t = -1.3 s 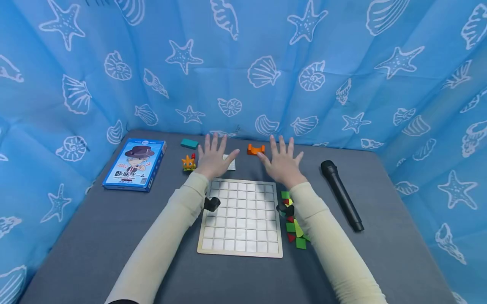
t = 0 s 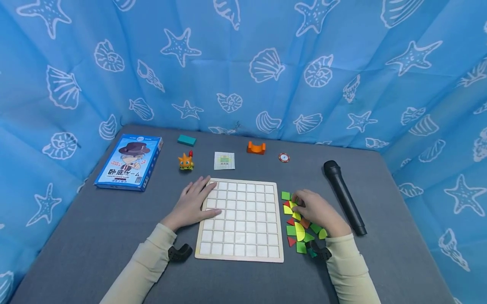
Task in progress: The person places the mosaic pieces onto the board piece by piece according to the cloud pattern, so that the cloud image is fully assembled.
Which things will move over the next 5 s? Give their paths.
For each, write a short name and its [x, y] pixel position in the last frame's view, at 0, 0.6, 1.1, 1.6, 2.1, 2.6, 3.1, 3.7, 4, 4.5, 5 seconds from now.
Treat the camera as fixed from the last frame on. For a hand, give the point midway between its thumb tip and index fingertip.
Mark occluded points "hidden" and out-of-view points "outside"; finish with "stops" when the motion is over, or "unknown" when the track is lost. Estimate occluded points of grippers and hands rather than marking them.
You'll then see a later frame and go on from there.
yellow quarter-circle tile: [293, 204] [293, 201] [296, 202] [296, 202] [280, 195] [241, 193] [233, 196] stops
right hand: [297, 206] [295, 202] [299, 204] [301, 203] [285, 197] [246, 194] [238, 196] [236, 197] [235, 199] [237, 199] [277, 207]

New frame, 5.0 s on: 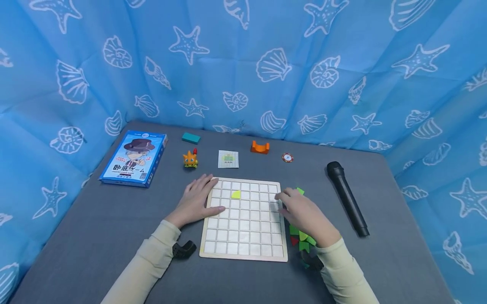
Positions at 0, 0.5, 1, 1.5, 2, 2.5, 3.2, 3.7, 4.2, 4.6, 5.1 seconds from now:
orange square tile: [308, 222] [308, 221] [308, 219] [307, 218] [309, 214] [292, 204] [256, 196] [248, 195] stops
right hand: [281, 207] [312, 226] [313, 222] [311, 220] [313, 216] [296, 207] [262, 199] [252, 197] stops

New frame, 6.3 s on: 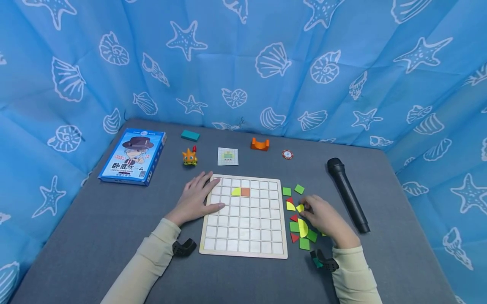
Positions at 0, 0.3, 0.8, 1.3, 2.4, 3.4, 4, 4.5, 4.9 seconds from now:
yellow quarter-circle tile: [301, 208] [302, 207] [302, 206] [299, 202] [257, 193] stops
right hand: [305, 209] [307, 206] [306, 206] [303, 204] [260, 195] [257, 194] [301, 214] [306, 229] [305, 226]

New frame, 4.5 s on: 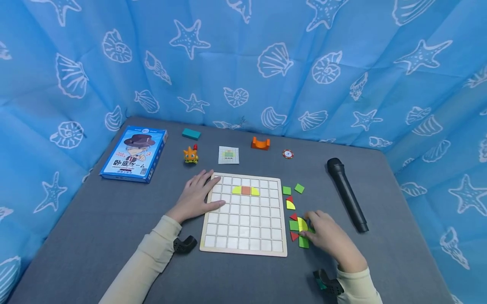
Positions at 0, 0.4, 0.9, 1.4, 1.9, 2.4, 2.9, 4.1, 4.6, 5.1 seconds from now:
yellow quarter-circle tile: [302, 222] [301, 221] [300, 211] [300, 210] [287, 203] [269, 203] [265, 201] stops
right hand: [306, 228] [305, 225] [302, 213] [303, 212] [289, 206] [272, 205] [267, 203] [293, 210] [336, 229] [330, 231]

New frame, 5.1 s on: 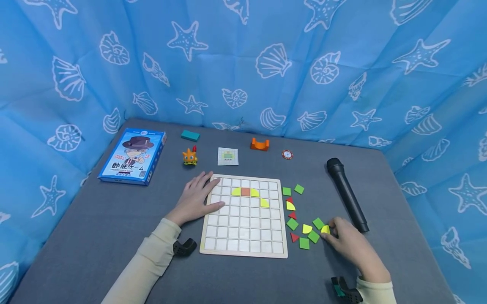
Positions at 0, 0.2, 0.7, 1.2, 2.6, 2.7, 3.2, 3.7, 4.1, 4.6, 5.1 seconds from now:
yellow quarter-circle tile: [326, 230] [323, 229] [322, 233] [320, 238] [324, 241] [323, 241] [318, 225] [282, 212] [266, 212] stops
right hand: [331, 232] [326, 230] [327, 235] [325, 231] [325, 245] [326, 245] [319, 228] [284, 216] [269, 215] [270, 214] [271, 209]

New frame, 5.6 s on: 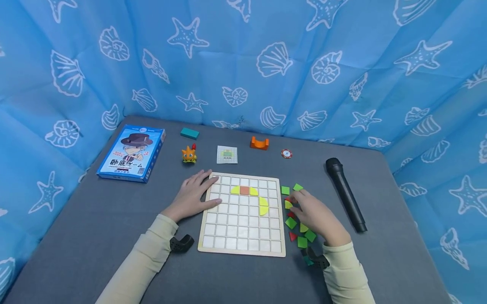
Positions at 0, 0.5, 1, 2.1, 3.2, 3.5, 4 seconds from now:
yellow quarter-circle tile: [288, 204] [288, 205] [289, 208] [268, 199] [222, 199] stops
right hand: [293, 206] [289, 208] [294, 209] [272, 201] [227, 199] stops

